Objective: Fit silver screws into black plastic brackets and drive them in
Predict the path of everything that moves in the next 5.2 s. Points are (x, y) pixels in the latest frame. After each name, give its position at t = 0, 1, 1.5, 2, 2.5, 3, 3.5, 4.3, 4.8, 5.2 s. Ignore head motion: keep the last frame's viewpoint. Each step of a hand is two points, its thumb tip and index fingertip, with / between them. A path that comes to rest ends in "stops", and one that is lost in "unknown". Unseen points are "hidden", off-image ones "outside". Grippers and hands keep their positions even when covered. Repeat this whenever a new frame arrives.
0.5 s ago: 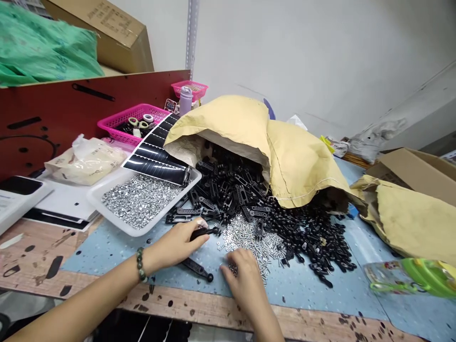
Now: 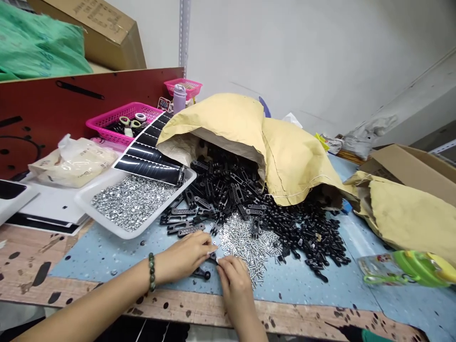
black plastic bracket: (207, 256) (207, 267) stops
black plastic bracket: hidden (218, 229) (211, 232) (216, 242) (210, 242) (212, 234) (214, 241) (207, 251) (201, 260) (201, 260)
black plastic bracket: hidden hidden hidden hidden hidden hidden hidden (230, 215) (223, 223) (218, 223)
small black plastic hook: hidden (271, 221) (267, 227) (228, 230) (217, 237) (224, 235) (220, 245) (216, 256) hidden hidden
left hand: (212, 253)/(219, 255) (227, 223)/(223, 225) (219, 233)/(223, 227) (228, 246)/(225, 237) (219, 243)/(215, 244) (212, 234)/(213, 235) (214, 236)/(220, 236) (206, 237)/(214, 235) (227, 227)/(226, 226) (220, 228)/(224, 226)
right hand: (223, 268)/(217, 265) (266, 224)/(263, 217) (269, 231)/(265, 223) (225, 231)/(225, 226) (220, 234)/(223, 242) (222, 251)/(221, 250) (224, 248)/(219, 244) (229, 219)/(232, 213) (263, 227)/(261, 224) (252, 226)/(250, 220)

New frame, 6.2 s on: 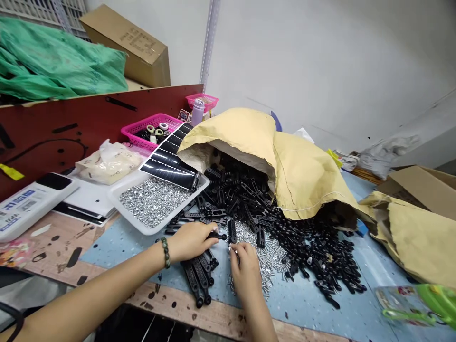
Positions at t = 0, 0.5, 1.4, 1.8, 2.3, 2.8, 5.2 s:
black plastic bracket: (213, 236) (224, 240) (209, 226) (198, 233) (217, 233) (216, 232) (216, 255)
black plastic bracket: (232, 231) (232, 231) (229, 243) (247, 252) stops
small black plastic hook: (223, 237) (234, 242) (220, 226) (208, 232) (227, 232) (228, 231) (224, 262)
left hand: (217, 239)/(215, 235) (223, 239)/(226, 238) (214, 229)/(211, 235) (202, 236)/(200, 238) (219, 235)/(217, 238) (219, 233)/(221, 232) (214, 250)/(215, 253)
right hand: (231, 251)/(225, 249) (239, 249)/(236, 249) (231, 257)/(231, 248) (196, 288)/(203, 259) (230, 254)/(225, 247) (227, 254)/(224, 253) (262, 257)/(262, 246)

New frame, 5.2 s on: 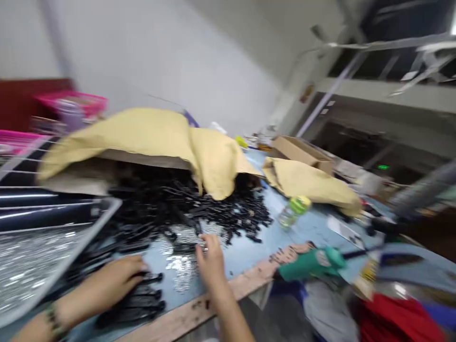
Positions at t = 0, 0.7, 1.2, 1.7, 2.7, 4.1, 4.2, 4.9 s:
black plastic bracket: (185, 248) (178, 247) (164, 246) (165, 244) (161, 265) hidden hidden hidden
small black plastic hook: hidden hidden (221, 227) (176, 235) (170, 263) hidden hidden hidden
left hand: (140, 275)/(144, 277) (161, 255)/(164, 257) (172, 244)/(166, 251) (171, 243)/(171, 245) (152, 261)/(158, 261) (186, 239)/(187, 244) (186, 239)/(186, 242) (138, 279)/(140, 287)
right hand: (196, 246)/(193, 237) (180, 250)/(177, 242) (219, 228)/(222, 226) (175, 238)/(177, 235) (170, 265)/(166, 257) (194, 245)/(189, 244) (195, 243)/(190, 246) (154, 262)/(153, 263)

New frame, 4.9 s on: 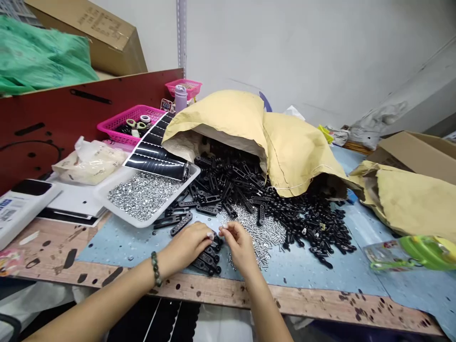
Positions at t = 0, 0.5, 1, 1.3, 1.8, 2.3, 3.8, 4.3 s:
left hand: (211, 237)/(211, 243) (210, 238)/(213, 243) (209, 240)/(216, 235) (245, 229)/(252, 231) (251, 213)/(252, 214) (198, 254)/(203, 252) (190, 266)/(196, 267) (194, 264)/(199, 266)
right hand: (223, 229)/(222, 229) (219, 235)/(214, 237) (231, 228)/(230, 222) (256, 235)/(254, 234) (254, 233)/(246, 232) (211, 250)/(204, 252) (248, 237)/(246, 238) (216, 260)/(211, 263)

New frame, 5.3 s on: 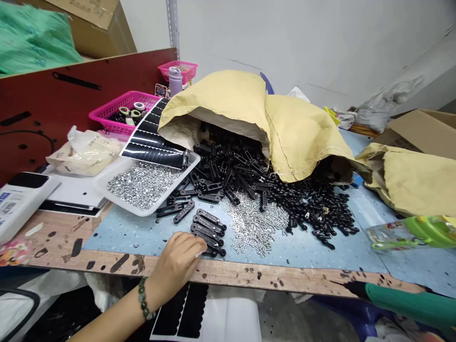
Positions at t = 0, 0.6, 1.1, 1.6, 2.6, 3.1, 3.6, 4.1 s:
green electric screwdriver: hidden (391, 287) (290, 207) (252, 189) (256, 201) (266, 208) (291, 227) (286, 232)
left hand: (198, 249)/(206, 252) (198, 256)/(208, 231) (212, 251)/(215, 213) (210, 245)/(214, 212) (208, 245)/(213, 213) unknown

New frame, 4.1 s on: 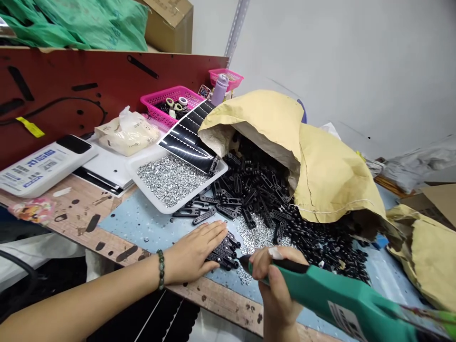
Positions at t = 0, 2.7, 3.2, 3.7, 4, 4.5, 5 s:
white sheet with black stickers: (178, 321) hidden (193, 321) (193, 329) (191, 334) (200, 339) (171, 315)
left hand: (218, 262)/(230, 231) (223, 269)/(230, 237) (178, 322)/(183, 313) (176, 336)/(168, 329) outside outside unknown

